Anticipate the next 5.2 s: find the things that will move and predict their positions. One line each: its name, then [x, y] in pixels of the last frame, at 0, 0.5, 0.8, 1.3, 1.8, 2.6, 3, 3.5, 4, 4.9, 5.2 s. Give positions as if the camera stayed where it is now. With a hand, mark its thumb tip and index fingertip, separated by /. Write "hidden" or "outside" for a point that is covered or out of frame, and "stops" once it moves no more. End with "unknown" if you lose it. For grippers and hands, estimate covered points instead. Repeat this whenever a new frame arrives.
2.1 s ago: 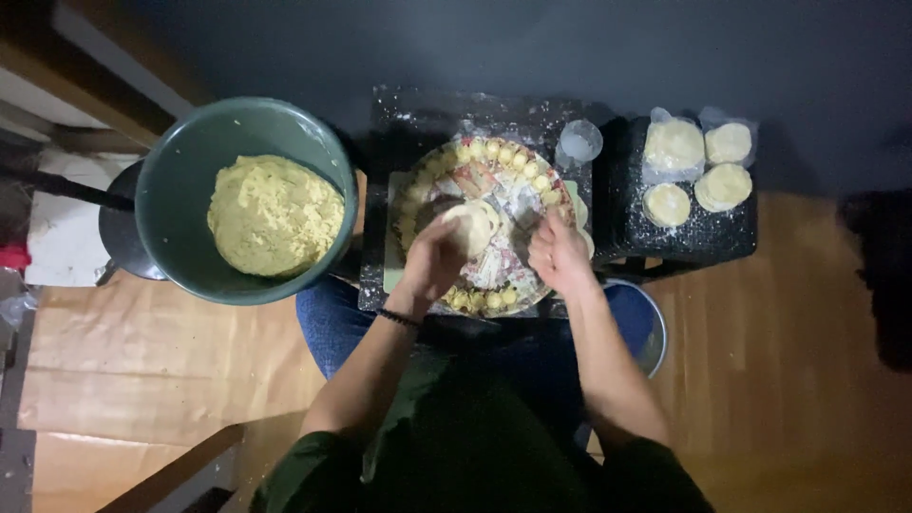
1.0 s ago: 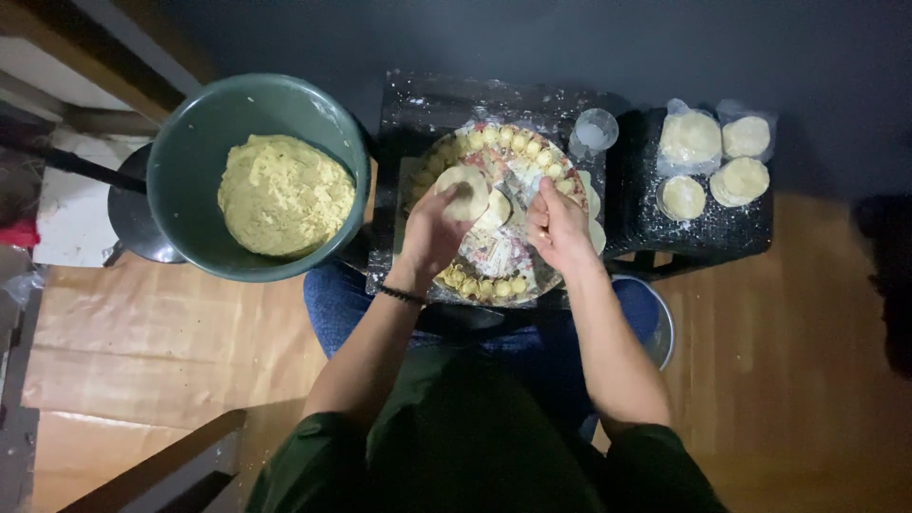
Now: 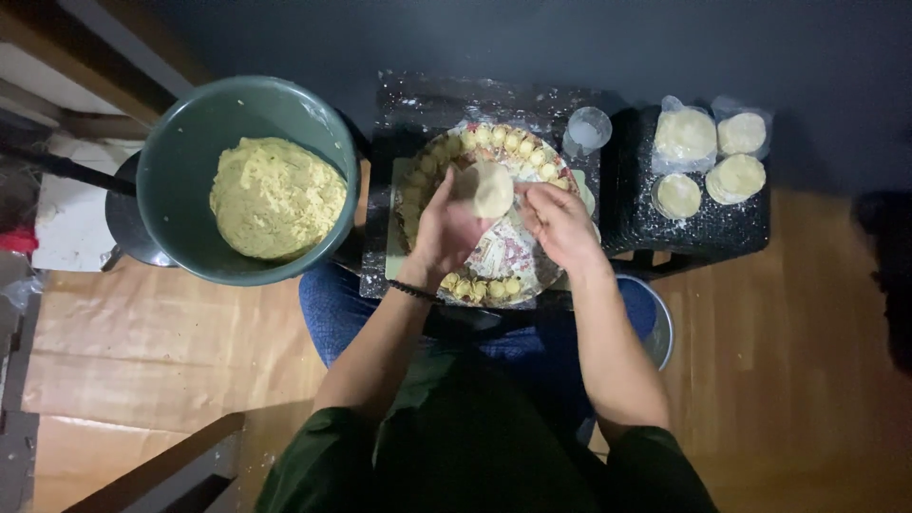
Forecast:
round dumpling wrapper: [486, 190] [483, 191] [479, 193] [481, 198] [482, 197] [473, 197] [474, 196] [483, 199] [483, 202] [350, 172] [309, 177]
small lump of yellow filling: hidden hidden [545, 214] [543, 217] [541, 221] [540, 202] [492, 201] [488, 203] [464, 198] [424, 189] [358, 173]
left hand: [445, 158]/[487, 163] [427, 170]/[482, 170] [428, 171]/[476, 168] [431, 168]/[479, 167] [433, 171]/[481, 172] [443, 171]/[475, 167] [477, 191]/[484, 174] [495, 198]/[493, 184] [496, 205]/[491, 179] [362, 186]/[342, 162] [277, 168]/[291, 171]
right hand: [535, 181]/[529, 190] [553, 180]/[549, 193] [546, 185]/[538, 196] [551, 181]/[540, 195] [534, 199]/[530, 185] [536, 187]/[525, 180] [484, 212]/[492, 186] [486, 217]/[490, 188] [509, 205]/[515, 186] [412, 194]/[415, 179] [355, 177]/[348, 166]

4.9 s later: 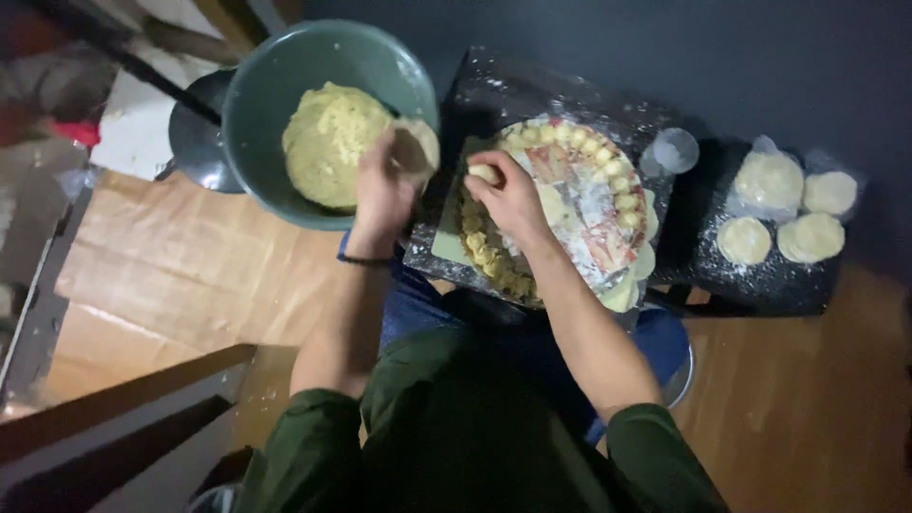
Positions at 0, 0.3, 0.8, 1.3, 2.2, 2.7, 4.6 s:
round dumpling wrapper: [415, 145] [372, 144] [375, 145] [370, 142] [566, 189] [560, 183] [514, 214]
small lump of yellow filling: [483, 174] [422, 147] [420, 153] hidden hidden [623, 211] hidden
left hand: [425, 161]/[408, 134] [343, 130]/[355, 136] [347, 135]/[360, 139] [342, 130]/[356, 134] [531, 147]/[570, 161] [515, 143]/[569, 162] [513, 185]/[522, 195]
right hand: [470, 177]/[476, 162] [419, 151]/[414, 139] [418, 157]/[421, 154] [449, 153]/[449, 144] [614, 195]/[606, 203] [624, 185]/[612, 193] unknown

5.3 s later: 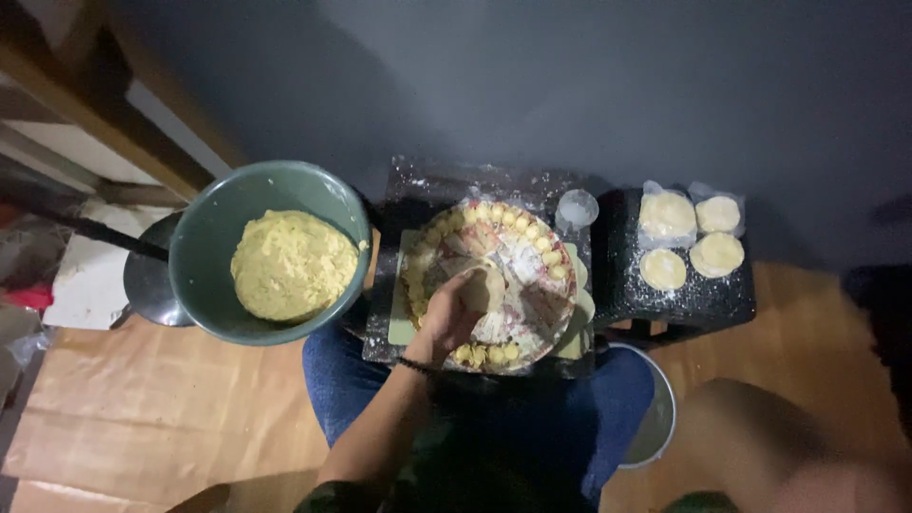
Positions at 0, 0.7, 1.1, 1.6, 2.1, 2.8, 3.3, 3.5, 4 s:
round dumpling wrapper: [482, 286] [481, 269] [505, 257] [501, 261] [502, 261] [501, 292] [500, 289] [502, 289] [498, 279]
left hand: [476, 277]/[484, 274] [475, 254]/[478, 247] [515, 248]/[514, 249] [499, 250]/[504, 242] [497, 254]/[499, 238] [501, 282]/[498, 276] [511, 292]/[503, 282] [519, 292]/[507, 273] [507, 284]/[496, 272]

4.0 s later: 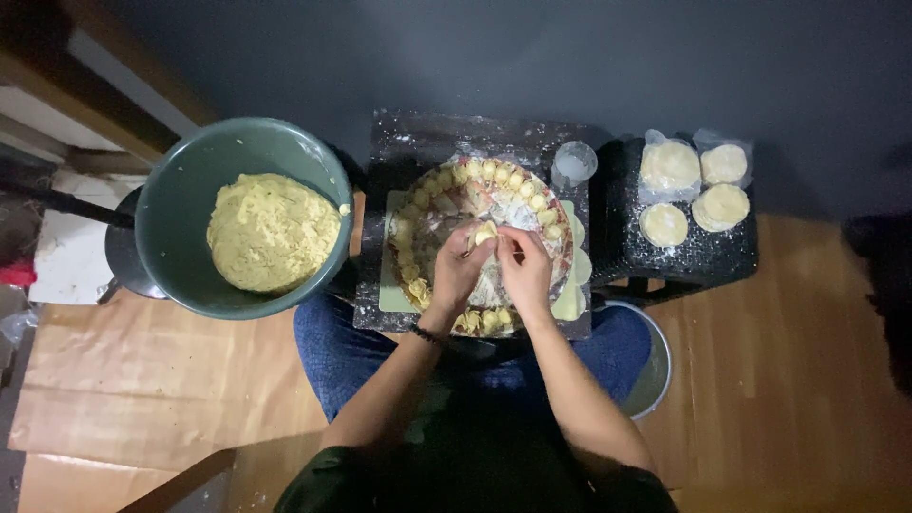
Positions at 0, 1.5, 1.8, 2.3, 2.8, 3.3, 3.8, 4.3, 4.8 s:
round dumpling wrapper: [486, 234] [489, 243] [489, 249] [493, 251] [490, 245] [492, 253] [489, 252] [497, 258] [540, 276]
left hand: [496, 239]/[483, 227] [504, 250]/[494, 232] [505, 254]/[497, 235] [504, 277]/[495, 231] [503, 266]/[494, 229] [508, 270]/[501, 233] [503, 268]/[494, 234] [525, 277]/[512, 237] [566, 299]/[561, 266]
right hand: [500, 238]/[498, 230] [503, 251]/[501, 239] [503, 253]/[503, 244] [510, 251]/[509, 240] [511, 252]/[513, 235] [504, 253]/[506, 247] [505, 261]/[506, 248] [514, 261]/[517, 245] [558, 279]/[557, 269]

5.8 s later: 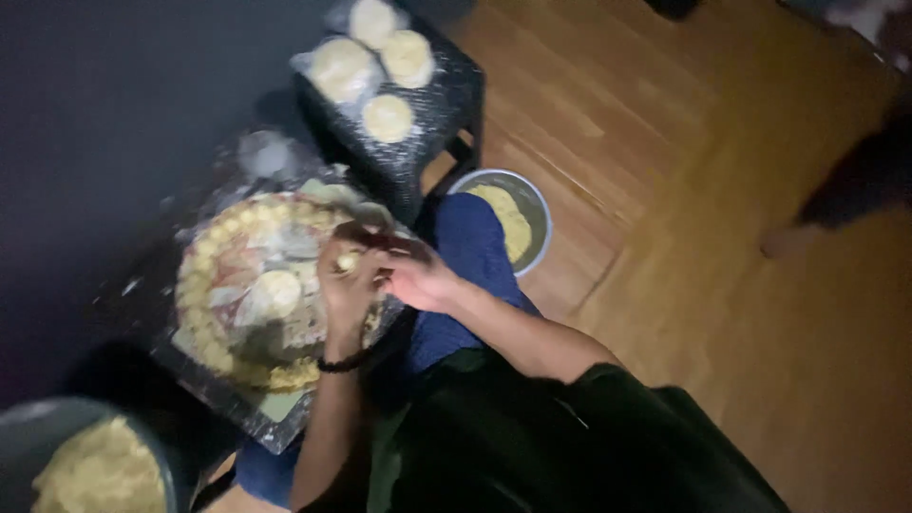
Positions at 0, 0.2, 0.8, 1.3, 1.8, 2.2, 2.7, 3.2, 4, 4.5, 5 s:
round dumpling wrapper: [348, 262] [343, 265] [287, 291] [276, 304] [268, 309] [288, 307] [309, 304] [322, 228] [345, 212] stops
round dumpling wrapper: [276, 294] [276, 294] [276, 294] [276, 294] [276, 294] [276, 294] [276, 294] [276, 294] [276, 294] [276, 294] [260, 278]
left hand: [383, 255]/[365, 255] [389, 258]/[363, 248] [319, 275]/[296, 278] [300, 294]/[279, 298] [289, 293]/[274, 299] [280, 320]/[279, 295] [318, 291]/[319, 283] [330, 219]/[322, 216] [305, 218]/[284, 209] [236, 298]/[192, 291] [308, 309]/[285, 289]
right hand: [372, 254]/[368, 246] [366, 261]/[352, 244] [330, 281]/[303, 267] [323, 286]/[301, 278] [316, 288]/[309, 299] [329, 292]/[325, 276] [347, 225]/[331, 214] [340, 227]/[326, 200] [351, 227]/[346, 201] [309, 282]/[301, 275] [277, 283]/[281, 283]

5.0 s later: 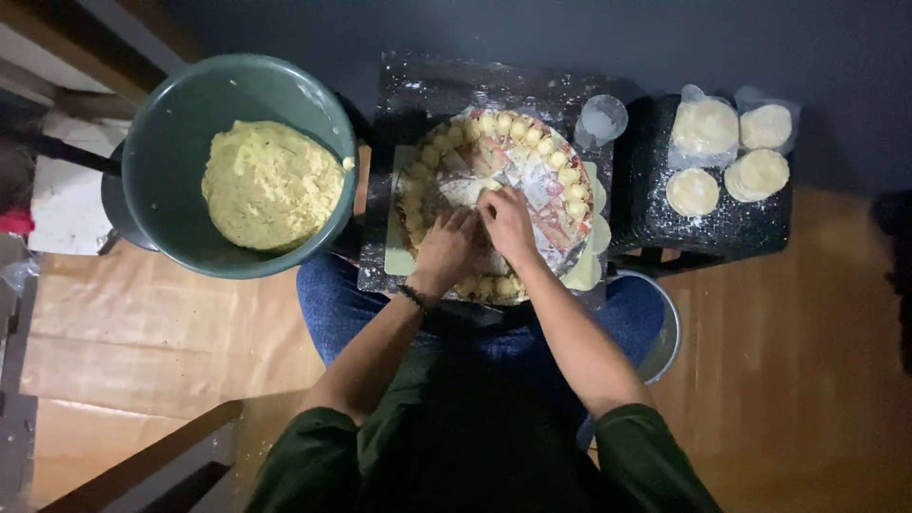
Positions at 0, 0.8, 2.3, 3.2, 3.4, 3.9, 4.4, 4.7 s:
round dumpling wrapper: [484, 194] [489, 187] [244, 179] [240, 187] [226, 195] [205, 200] [196, 204] [209, 196]
small lump of yellow filling: hidden hidden hidden hidden [305, 187] [302, 183] [293, 166] [302, 165]
left hand: [478, 245]/[479, 216] [483, 185]/[474, 173] [269, 186]/[238, 169] [276, 196]/[220, 174] [207, 192]/[213, 185] [154, 188]/[187, 178] [135, 189]/[178, 175] [176, 189]/[196, 175]
right hand: [480, 206]/[483, 210] [505, 160]/[506, 162] [319, 157]/[313, 139] [308, 164]/[312, 153] [298, 190]/[291, 162] [296, 188]/[285, 166] [287, 172]/[284, 168] [284, 154]/[287, 149]

